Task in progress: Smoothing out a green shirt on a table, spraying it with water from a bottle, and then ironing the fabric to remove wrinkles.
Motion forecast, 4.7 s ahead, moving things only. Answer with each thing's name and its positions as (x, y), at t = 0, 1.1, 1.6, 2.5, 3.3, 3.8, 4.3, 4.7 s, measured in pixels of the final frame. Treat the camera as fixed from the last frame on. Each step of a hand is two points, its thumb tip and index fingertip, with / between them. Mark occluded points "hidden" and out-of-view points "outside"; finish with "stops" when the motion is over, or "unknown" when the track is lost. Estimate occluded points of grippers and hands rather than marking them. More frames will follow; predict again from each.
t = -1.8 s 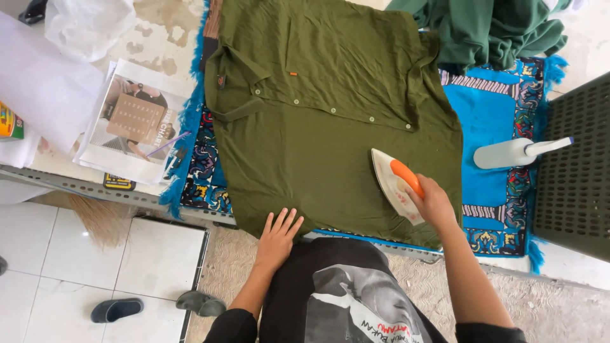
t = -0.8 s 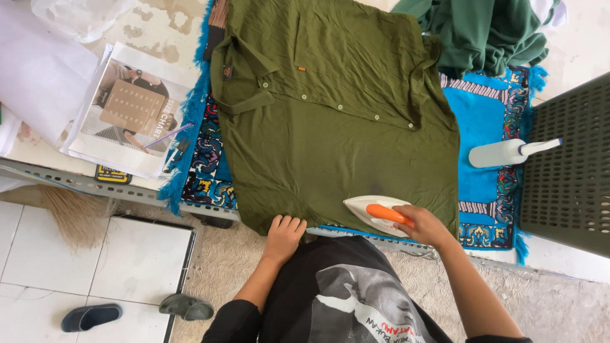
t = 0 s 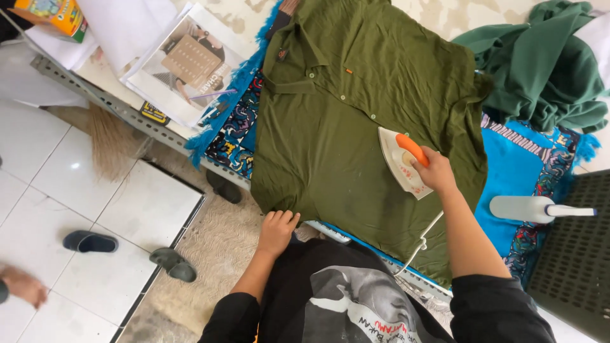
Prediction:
white iron with orange handle: (406, 160) (372, 159) (361, 186) (359, 180) (377, 145) (358, 215) (444, 218) (429, 223)
left hand: (294, 218)/(298, 217) (293, 218)/(299, 215) (293, 218)/(299, 215) (294, 219)/(298, 215) (294, 219)/(297, 214) (290, 218)/(295, 214) (286, 218)/(292, 213) (314, 223)/(313, 203)
right hand: (411, 163)/(417, 148) (379, 163)/(382, 147) (368, 192)/(367, 176) (369, 187)/(368, 172) (377, 146)/(388, 139) (368, 230)/(371, 215) (448, 221)/(461, 223) (434, 231)/(444, 226)

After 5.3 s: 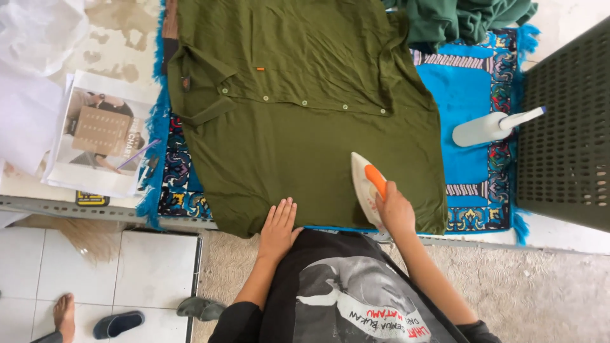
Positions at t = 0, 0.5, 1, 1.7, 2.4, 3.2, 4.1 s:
white iron with orange handle: (370, 189) (428, 191) (354, 183) (414, 167) (425, 151) (431, 151) (412, 181)
left hand: (302, 227)/(296, 203) (295, 225)/(302, 209) (291, 225)/(298, 212) (288, 226)/(295, 212) (288, 226)/(296, 212) (286, 225)/(295, 212) (303, 227)/(313, 213)
right hand: (378, 196)/(388, 191) (431, 193)/(444, 192) (364, 193)/(371, 185) (419, 168)/(428, 167) (430, 148)/(440, 150) (436, 148)/(444, 149) (426, 190)/(424, 176)

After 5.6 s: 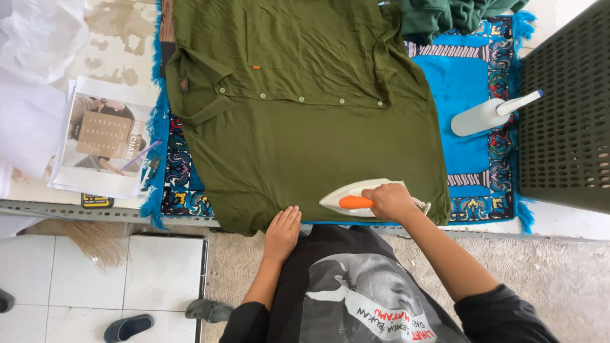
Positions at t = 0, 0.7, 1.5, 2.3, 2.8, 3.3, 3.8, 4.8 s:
white iron with orange handle: (360, 199) (416, 204) (400, 163) (415, 159) (403, 157) (379, 158) (429, 148) (387, 180)
left hand: (299, 221)/(300, 212) (298, 222)/(300, 213) (297, 221)/(300, 211) (296, 221)/(299, 212) (296, 222)/(299, 212) (295, 221)/(299, 211) (305, 222)/(298, 212) (321, 200)/(306, 175)
right hand: (374, 204)/(365, 196) (435, 211)/(427, 202) (408, 167)/(410, 155) (417, 159)/(425, 160) (405, 159)/(407, 156) (383, 159)/(385, 156) (431, 149)/(434, 144) (396, 190)/(392, 178)

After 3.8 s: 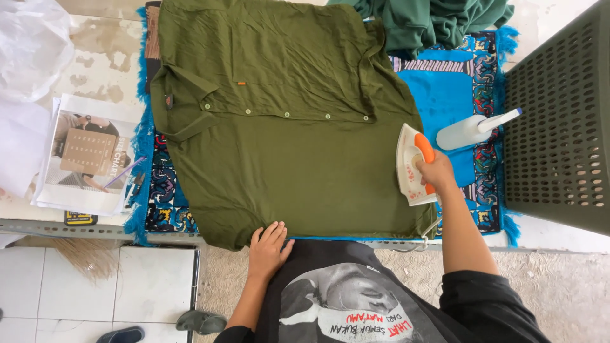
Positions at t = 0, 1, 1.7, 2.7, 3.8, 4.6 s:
white iron with orange handle: (417, 163) (374, 195) (392, 172) (345, 217) (367, 186) (424, 195)
left hand: (293, 239)/(286, 229) (309, 216)/(294, 191) (310, 217)/(294, 191) (316, 227)/(294, 193) (314, 227)/(293, 194) (309, 224)/(293, 194)
right hand: (418, 164)/(421, 159) (384, 205)/(380, 193) (393, 178)/(396, 169) (361, 230)/(355, 219) (372, 188)/(376, 182) (428, 198)/(430, 198)

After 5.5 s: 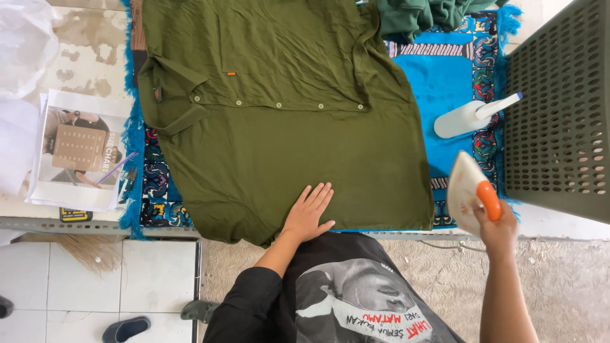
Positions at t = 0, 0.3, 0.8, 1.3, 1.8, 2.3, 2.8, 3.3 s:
white iron with orange handle: (474, 194) (504, 182) (514, 211) (514, 217) stops
left hand: (334, 222)/(333, 190) (344, 219)/(338, 187) (351, 230)/(342, 191) (343, 236)/(341, 213) (324, 223)/(324, 219) (301, 190)/(299, 186) (325, 227)/(322, 223) (269, 218)/(275, 210)
right hand: (476, 207)/(485, 210) (502, 192)/(511, 194) (498, 214)/(505, 218) (466, 235)/(485, 246) (426, 201)/(430, 206) (453, 136)/(450, 123) (436, 218)/(432, 208) (437, 219)/(432, 211)

